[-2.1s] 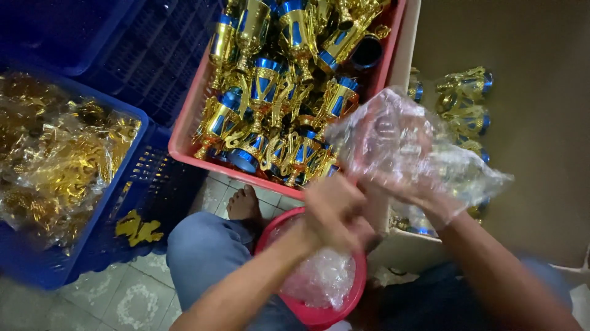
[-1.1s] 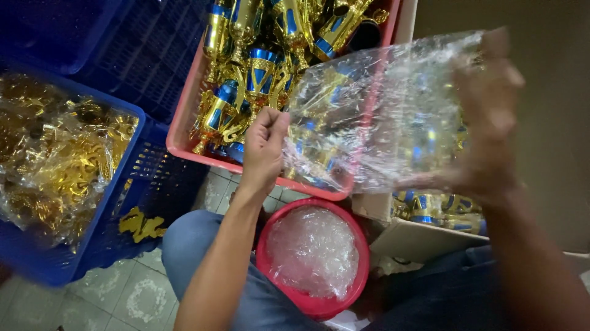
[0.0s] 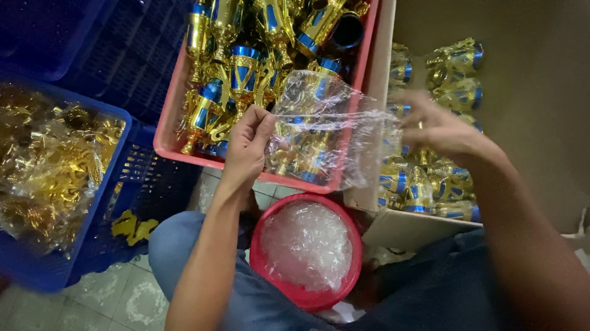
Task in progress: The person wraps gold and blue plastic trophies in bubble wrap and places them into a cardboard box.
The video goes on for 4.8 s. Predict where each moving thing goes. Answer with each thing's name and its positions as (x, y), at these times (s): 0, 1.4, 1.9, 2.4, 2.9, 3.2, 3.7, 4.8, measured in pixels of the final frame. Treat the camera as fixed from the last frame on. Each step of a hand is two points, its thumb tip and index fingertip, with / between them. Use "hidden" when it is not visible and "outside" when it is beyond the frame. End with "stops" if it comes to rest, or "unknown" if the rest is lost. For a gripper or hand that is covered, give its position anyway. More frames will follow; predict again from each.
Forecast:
clear plastic bag: (332, 131) (310, 126) (177, 105) (134, 112) (139, 110) (166, 101) (129, 124) (67, 132)
gold and blue trophy cup: (243, 75) (243, 75) (243, 75) (243, 75) (252, 90) (258, 99) (274, 84) (119, 156)
left hand: (272, 116)/(270, 131) (304, 140)/(299, 141) (121, 115)/(126, 117) (132, 116)/(138, 116) (126, 114)/(134, 114) (131, 110)/(146, 114) (165, 98)/(178, 93) (58, 153)/(88, 153)
right hand: (397, 139)/(396, 96) (357, 134)/(363, 131) (347, 156)/(348, 152) (287, 138)/(298, 108) (282, 78)/(282, 43) (276, 82)/(285, 76) (314, 81)/(314, 47) (279, 56)/(291, 65)

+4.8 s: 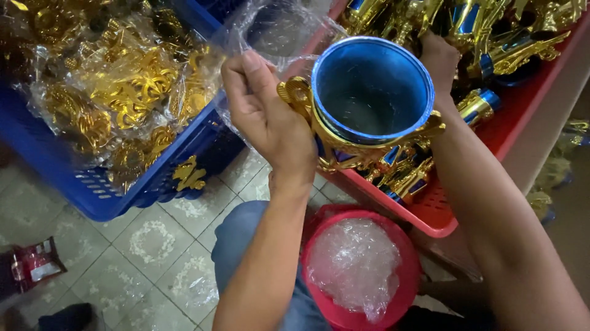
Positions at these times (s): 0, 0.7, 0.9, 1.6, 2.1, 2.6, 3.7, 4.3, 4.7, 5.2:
clear plastic bag: (267, 41) (386, 70) (461, 109) (528, 109) (550, 117) (536, 123) (465, 155) (468, 148) (448, 149) (475, 145)
gold and blue trophy cup: (364, 110) (499, 166) (551, 199) outside outside (578, 212) outside (572, 184) (579, 185) (523, 182)
round gold trophy lid: hidden (583, 143) (576, 188) (576, 204) (576, 209) (558, 210) outside (550, 185) (566, 176) (498, 176)
left hand: (247, 64)/(270, 78) (428, 82)/(422, 103) (478, 113)/(468, 129) (496, 130)/(489, 142) (505, 132)/(497, 143) (486, 129)/(479, 145) (503, 199)/(473, 216) (462, 176)/(459, 172) (460, 172)/(446, 187) (486, 156)/(469, 157)
right hand: (411, 39)/(418, 56) outside outside (568, 239)/outside (572, 250)/outside (496, 241)/outside (567, 197)/outside (481, 208)/outside (494, 203)/outside (457, 209)/(519, 163)

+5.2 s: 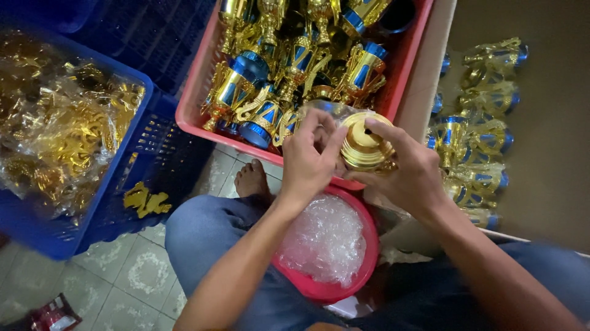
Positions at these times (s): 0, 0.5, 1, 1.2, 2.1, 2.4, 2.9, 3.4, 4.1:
clear plastic bag: (330, 120) (336, 121) (367, 115) (371, 126) (430, 124) (451, 111) (408, 118) (375, 129) (327, 135)
gold and blue trophy cup: (358, 143) (355, 145) (373, 123) (367, 124) (425, 96) (445, 83) (389, 100) (347, 120) (321, 139)
round gold trophy lid: (366, 140) (359, 144) (384, 112) (379, 116) (495, 89) (518, 81) (397, 91) (346, 111) (337, 124)
left hand: (342, 127)/(332, 131) (341, 123)/(334, 133) (379, 151)/(368, 155) (406, 184)/(393, 179) (396, 167)/(367, 172) (405, 174)/(384, 186) (417, 192)/(374, 144) (384, 185)/(373, 179) (342, 152)/(323, 161)
right hand: (349, 179)/(373, 123) (352, 179)/(366, 134) (373, 141)/(393, 108) (381, 135)/(414, 102) (433, 119)/(489, 99) (450, 104)/(512, 98) (399, 129)/(421, 116) (369, 130)/(372, 117) (355, 122)/(381, 80)

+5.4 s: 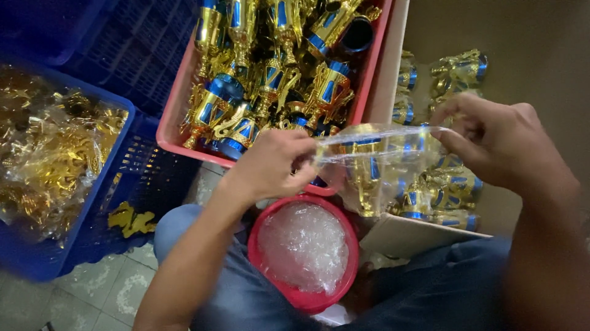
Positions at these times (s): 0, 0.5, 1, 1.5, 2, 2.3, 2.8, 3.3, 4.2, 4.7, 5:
clear plastic bag: (373, 164) (355, 162) (323, 137) (331, 161) (310, 164) (315, 168) (334, 156) (337, 162) (358, 189) (346, 189) (347, 183)
gold and blue trophy cup: (366, 167) (338, 164) (314, 159) (316, 166) (296, 173) (308, 176) (331, 158) (350, 176) (356, 197) (346, 195) (345, 192)
round gold trophy lid: (364, 131) (351, 127) (336, 127) (316, 127) (301, 133) (315, 136) (335, 118) (370, 141) (353, 147) (350, 151) (348, 153)
left hand: (314, 161)/(316, 161) (307, 126)/(303, 132) (311, 144)/(307, 147) (307, 153)/(301, 159) (300, 151)/(292, 156) (299, 149)/(293, 154) (283, 137)/(261, 137) (283, 125)/(285, 116) (387, 182)/(379, 160) (351, 134)/(358, 131) (326, 128)/(351, 121)
right hand: (441, 134)/(439, 125) (436, 163)/(447, 169) (411, 164)/(417, 130) (375, 155)/(360, 128) (350, 181)/(336, 144) (355, 183)/(345, 150) (395, 152)/(410, 145) (401, 157)/(405, 176) (366, 141)/(364, 164) (349, 169)/(340, 175) (359, 146)/(336, 139)

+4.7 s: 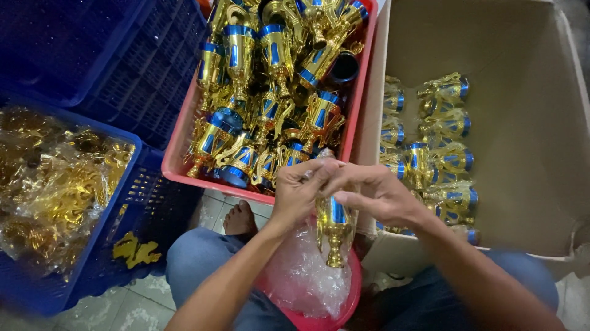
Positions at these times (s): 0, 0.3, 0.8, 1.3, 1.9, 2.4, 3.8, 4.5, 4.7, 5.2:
clear plastic bag: (334, 210) (335, 204) (330, 217) (331, 221) (332, 194) (343, 193) (341, 188) (343, 188) (347, 170) (335, 186)
gold and blue trophy cup: (335, 216) (334, 213) (328, 226) (331, 227) (331, 200) (344, 200) (341, 192) (343, 192) (347, 172) (334, 191)
round gold trophy lid: (336, 175) (335, 177) (332, 180) (335, 171) (339, 160) hidden (331, 156) (343, 149) (334, 137) (342, 150)
left hand: (336, 160)/(342, 157) (312, 156)/(335, 148) (353, 192)/(375, 171) (347, 179)/(362, 162) (342, 185)/(341, 179) (333, 170)/(335, 176) (337, 175)/(336, 180) (323, 143)/(324, 156) stops
right hand: (335, 191)/(327, 197) (343, 170)/(323, 165) (331, 214)/(346, 224) (334, 210)/(336, 222) (340, 172)/(334, 180) (343, 180)/(345, 157) (353, 181)/(362, 176) (353, 170)/(357, 188) (355, 158)/(343, 159) (347, 172)/(352, 182)

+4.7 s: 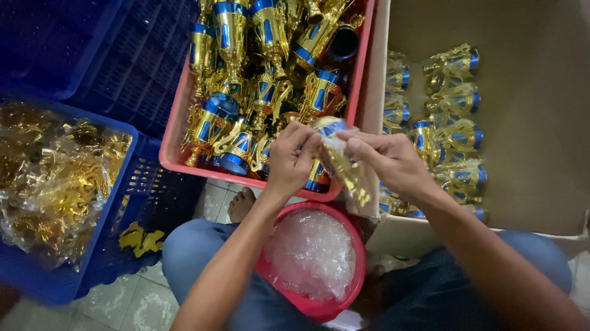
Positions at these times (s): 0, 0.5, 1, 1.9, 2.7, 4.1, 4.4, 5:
clear plastic bag: (343, 158) (331, 176) (327, 156) (336, 174) (340, 179) (342, 171) (342, 174) (349, 186)
gold and blue trophy cup: (343, 161) (330, 181) (324, 163) (336, 180) (340, 185) (340, 175) (340, 177) (349, 189)
round gold trophy lid: (328, 124) (337, 138) (332, 128) (326, 139) hidden (325, 142) (324, 143) (335, 148)
left hand: (318, 132)/(321, 146) (315, 132)/(318, 144) (330, 151)/(328, 157) (343, 172)/(337, 178) (337, 163)/(341, 156) (334, 157)/(332, 158) (335, 159)/(333, 160) (336, 161)/(340, 164)
right hand: (351, 146)/(339, 147) (343, 161)/(349, 171) (323, 169)/(324, 156) (335, 169)/(334, 164) (332, 173)/(339, 175) (341, 163)/(332, 158) (339, 164)/(335, 158) (345, 179)/(344, 178)

